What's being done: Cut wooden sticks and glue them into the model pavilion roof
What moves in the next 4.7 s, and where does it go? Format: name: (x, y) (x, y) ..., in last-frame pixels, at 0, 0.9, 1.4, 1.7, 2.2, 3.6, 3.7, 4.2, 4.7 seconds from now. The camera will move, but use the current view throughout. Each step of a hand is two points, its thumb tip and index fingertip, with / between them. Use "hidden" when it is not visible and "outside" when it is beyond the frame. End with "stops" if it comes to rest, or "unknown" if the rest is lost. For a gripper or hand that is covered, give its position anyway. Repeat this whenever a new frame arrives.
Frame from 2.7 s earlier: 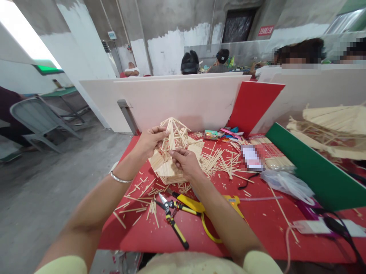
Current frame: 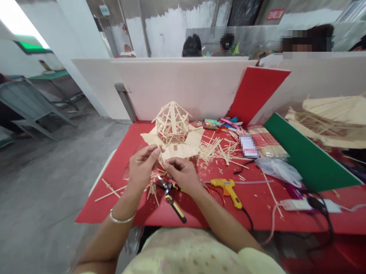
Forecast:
yellow hot glue gun: (225, 186) (237, 173) (203, 95) (191, 93) (190, 95) (189, 97) stops
short thin wooden stick: (161, 163) (159, 159) (166, 130) (167, 124) (167, 123) (168, 126) stops
right hand: (164, 165)/(164, 167) (235, 184)/(240, 179) (196, 109)/(212, 99) (192, 103)/(201, 90) (194, 104)/(199, 91) (194, 106)/(199, 95) (194, 106)/(199, 95) (194, 106)/(198, 94) (195, 107)/(199, 97)

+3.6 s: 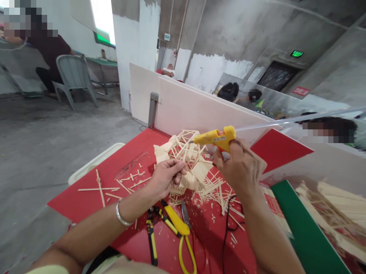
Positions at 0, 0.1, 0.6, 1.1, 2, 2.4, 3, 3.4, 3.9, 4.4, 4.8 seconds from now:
yellow hot glue gun: (218, 139) (218, 139) (218, 138) (217, 140) (216, 134) (214, 134) (211, 143) (208, 146) (219, 150) (222, 228) (184, 224)
right hand: (219, 149)/(227, 141) (219, 149)/(227, 141) (219, 149)/(227, 140) (220, 150)/(227, 142) (219, 144)/(225, 136) (219, 145)/(225, 135) (218, 152)/(221, 144) (217, 155)/(219, 149) (220, 161)/(229, 155) (214, 243)/(225, 240) (185, 238)/(190, 232)

